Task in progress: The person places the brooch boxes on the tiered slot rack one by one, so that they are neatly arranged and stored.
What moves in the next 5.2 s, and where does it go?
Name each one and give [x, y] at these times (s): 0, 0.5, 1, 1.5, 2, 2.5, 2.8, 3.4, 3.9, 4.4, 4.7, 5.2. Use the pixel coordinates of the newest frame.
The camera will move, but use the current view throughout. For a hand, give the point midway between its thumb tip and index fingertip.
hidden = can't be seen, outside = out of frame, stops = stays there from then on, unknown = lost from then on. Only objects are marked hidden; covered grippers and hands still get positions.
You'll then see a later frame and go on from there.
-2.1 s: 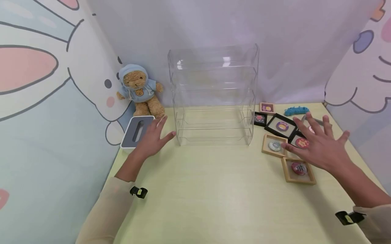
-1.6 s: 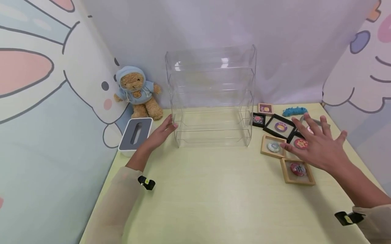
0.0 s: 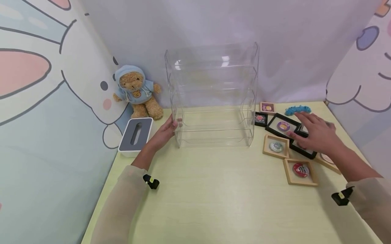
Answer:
black frame box with purple brooch: [283, 126] [283, 126] [283, 126] [283, 126] [282, 126] [282, 126] [282, 125] [285, 111] [290, 93] [287, 68] [269, 61] [235, 55]
right hand: [295, 122] [287, 117] [284, 117] [286, 122] [289, 125] [291, 127] [289, 126] [293, 113] [299, 94] [296, 68] [279, 62] [240, 52]

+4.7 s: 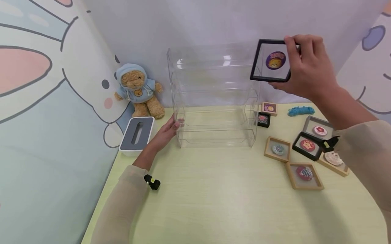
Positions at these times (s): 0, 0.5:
black frame box with purple brooch: [274, 60] [239, 53]
right hand: [284, 61] [244, 51]

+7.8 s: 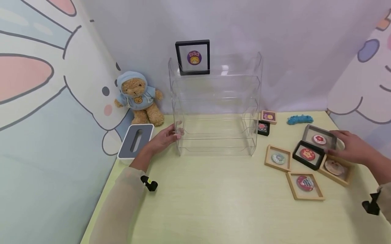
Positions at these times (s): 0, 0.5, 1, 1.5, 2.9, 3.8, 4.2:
gray frame box with red flower brooch: [320, 139] [319, 139] [319, 139] [318, 137] [311, 101] [282, 56] [262, 44]
right hand: [335, 142] [333, 141] [332, 140] [330, 137] [326, 101] [294, 55] [270, 39]

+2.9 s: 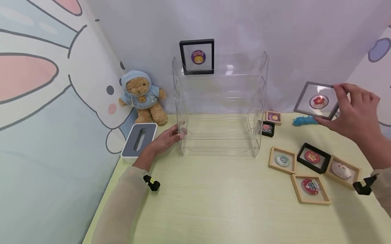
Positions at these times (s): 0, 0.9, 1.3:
gray frame box with red flower brooch: [318, 102] [289, 56] [268, 43]
right hand: [334, 102] [301, 54] [277, 38]

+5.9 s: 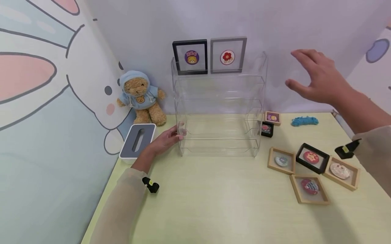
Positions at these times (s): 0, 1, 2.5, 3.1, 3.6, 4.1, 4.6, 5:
wooden frame box with green brooch: [282, 161] [282, 161] [285, 156] [295, 131] [298, 112] [292, 92] [260, 81] [237, 77]
right hand: [292, 64] [298, 146] [290, 159] [302, 134] [307, 111] [302, 90] [267, 82] [241, 74]

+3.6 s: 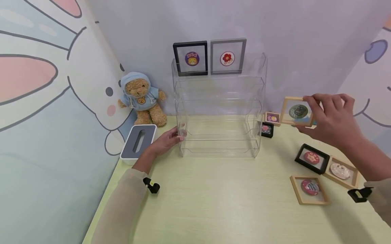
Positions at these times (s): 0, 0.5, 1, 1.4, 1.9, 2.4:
wooden frame box with green brooch: [298, 112] [291, 93] [260, 82] [237, 78] [216, 78] [197, 82]
right hand: [307, 112] [301, 91] [266, 82] [241, 75] [220, 75] [201, 80]

